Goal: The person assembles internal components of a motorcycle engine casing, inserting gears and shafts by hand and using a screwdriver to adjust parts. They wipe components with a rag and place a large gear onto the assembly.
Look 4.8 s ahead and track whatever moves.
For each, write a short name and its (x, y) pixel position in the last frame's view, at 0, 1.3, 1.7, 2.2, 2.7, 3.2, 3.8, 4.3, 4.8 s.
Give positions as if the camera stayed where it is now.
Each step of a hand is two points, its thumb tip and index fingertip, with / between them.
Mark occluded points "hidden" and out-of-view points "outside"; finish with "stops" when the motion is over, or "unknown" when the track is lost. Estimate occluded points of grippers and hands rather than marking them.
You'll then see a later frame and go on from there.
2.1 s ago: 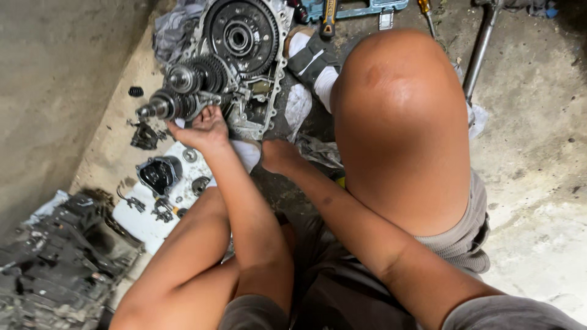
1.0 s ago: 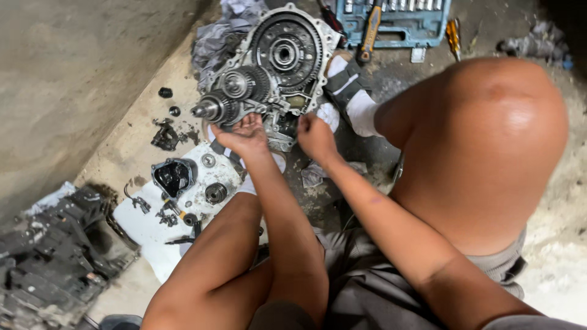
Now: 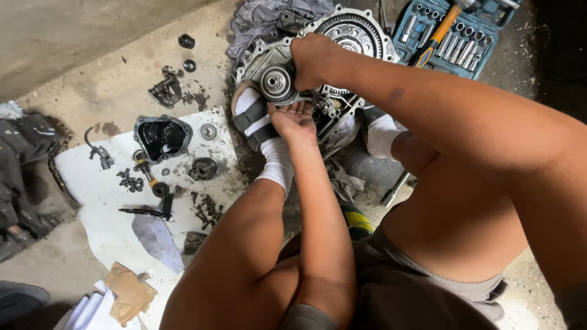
left hand: (263, 97)/(288, 83) (273, 103)/(295, 96) (263, 108)/(287, 98) (262, 106)/(280, 104) (260, 107)/(278, 100) (260, 105)/(276, 101) (262, 112)/(278, 99) (269, 113)/(279, 101) (286, 106)/(308, 104)
right hand: (300, 84)/(306, 66) (290, 88)/(308, 76) (282, 82)/(302, 75) (274, 66)/(295, 69) (274, 68)/(293, 71) (277, 40)/(298, 48) (295, 81)/(300, 63) (292, 73)/(306, 65) (279, 41)/(307, 54)

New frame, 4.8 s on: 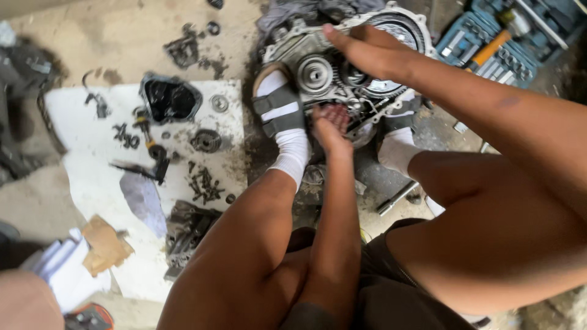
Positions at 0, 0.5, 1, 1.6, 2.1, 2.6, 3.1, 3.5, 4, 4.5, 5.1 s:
left hand: (310, 96)/(332, 98) (298, 94)/(310, 92) (290, 82)/(301, 81) (289, 86)/(302, 83) (284, 89)/(304, 83) (287, 87)/(307, 81) (292, 82)/(308, 74) (291, 83)/(310, 76) (292, 83)/(313, 89) (297, 82)/(315, 77) (299, 81)/(312, 73)
right hand: (326, 30)/(348, 47) (335, 18)/(354, 44) (328, 32)/(348, 45) (335, 63)/(348, 58) (321, 61)/(341, 54) (325, 54)/(346, 59) (329, 52)/(352, 58) (327, 50)/(349, 54) (335, 48)/(349, 55) (338, 46)/(350, 55) (341, 20)/(348, 41)

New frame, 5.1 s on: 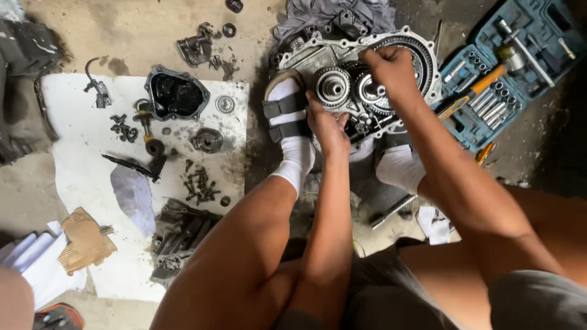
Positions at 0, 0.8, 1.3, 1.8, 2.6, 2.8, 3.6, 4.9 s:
gear shaft assembly: (349, 87) (337, 92) (322, 89) (332, 89) (340, 90) (343, 87) (339, 88) (339, 92)
left hand: (307, 91)/(320, 85) (301, 96)/(310, 93) (334, 70)/(330, 64) (363, 112)/(344, 81) (360, 105)/(351, 76) (362, 104)/(351, 82) (333, 103)/(334, 84) (333, 109)/(336, 82)
right hand: (356, 38)/(361, 59) (359, 43)/(365, 72) (353, 42)/(347, 63) (359, 38)/(350, 68) (384, 113)/(374, 118) (385, 109)/(376, 113) (373, 107)/(377, 120) (399, 96)/(388, 103)

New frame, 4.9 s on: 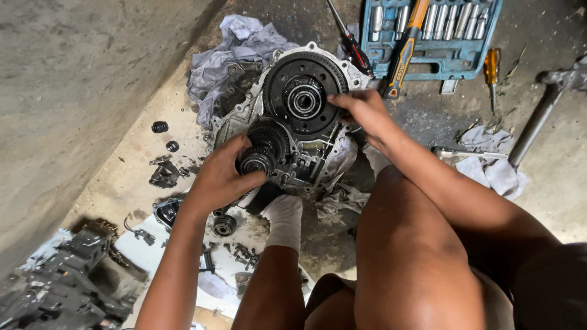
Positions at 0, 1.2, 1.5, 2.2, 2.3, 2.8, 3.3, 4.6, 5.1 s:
large steel ring gear: (305, 94) (303, 112) (292, 98) (307, 112) (296, 96) (312, 116) (285, 94) (313, 116) (308, 103)
gear shaft assembly: (260, 156) (262, 155) (262, 153) (264, 151) (263, 151) (263, 147) stops
left hand: (263, 176)/(252, 148) (266, 167)/(255, 149) (269, 166)/(257, 150) (267, 163)/(255, 148) (266, 163)/(256, 147) (269, 163)/(257, 150) (271, 160)/(258, 150) (277, 151)/(269, 137) (279, 142)/(266, 127)
right hand: (334, 94)/(333, 101) (327, 121)/(350, 109) (299, 89)/(319, 73) (331, 117)/(344, 104) (303, 98)/(318, 84) (346, 134)/(358, 121) (289, 78)/(312, 62) (338, 112)/(371, 99) (337, 129)/(350, 114)

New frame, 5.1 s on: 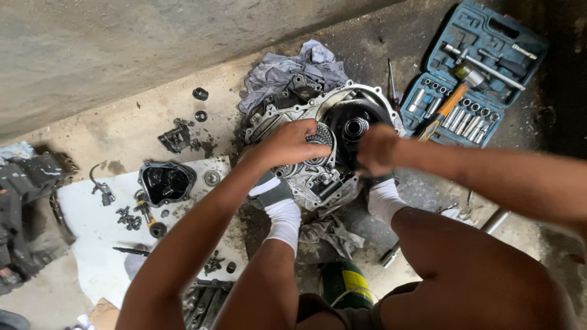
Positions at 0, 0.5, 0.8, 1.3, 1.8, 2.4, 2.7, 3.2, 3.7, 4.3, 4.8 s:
large steel ring gear: (358, 133) (359, 127) (359, 141) (362, 116) (357, 143) (349, 128) (351, 126) (358, 145) (359, 140) (357, 138) (362, 133)
left hand: (324, 152)/(310, 137) (329, 156)/(316, 136) (327, 157)/(313, 142) (328, 161)/(314, 143) (311, 171)/(302, 154) (303, 178)/(297, 157) (308, 179)/(302, 152) (313, 183)/(303, 163) (323, 178)/(315, 158) (318, 181)/(307, 163) (313, 185)/(304, 165)
right hand: (359, 166)/(372, 159) (372, 160)/(378, 153) (366, 179)/(371, 179) (373, 133)/(383, 123) (380, 184)/(390, 177) (374, 149)/(372, 142) (363, 151)/(366, 147) (390, 170)/(401, 169) (385, 164)/(398, 158) (408, 149)/(396, 152) (381, 140)/(381, 109)

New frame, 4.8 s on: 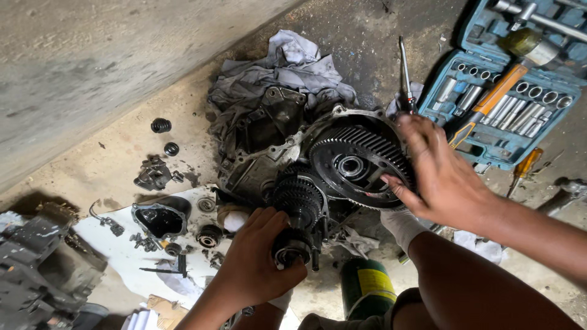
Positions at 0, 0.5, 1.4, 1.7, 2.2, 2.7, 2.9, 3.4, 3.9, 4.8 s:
large steel ring gear: (360, 168) (348, 169) (371, 187) (365, 175) (358, 181) (360, 160) (375, 167) (532, 137) (522, 177) outside
gear shaft assembly: (295, 218) (297, 216) (295, 214) (293, 214) (294, 218) (294, 214) (295, 214) (294, 208) (296, 204) outside
left hand: (299, 264)/(287, 235) (301, 268)/(290, 233) (302, 260)/(289, 224) (297, 253)/(288, 214) (300, 262)/(288, 232) (305, 268)/(293, 226) (302, 267)/(288, 230) (298, 249)/(287, 213) (296, 230)/(281, 188) outside
right hand: (387, 174)/(386, 134) (352, 166)/(362, 179) (402, 225)/(391, 216) (356, 182)/(371, 179) (358, 190)/(380, 195) (364, 149)/(359, 160) (404, 153)/(389, 163) outside/(561, 160) outside/(535, 177) unknown

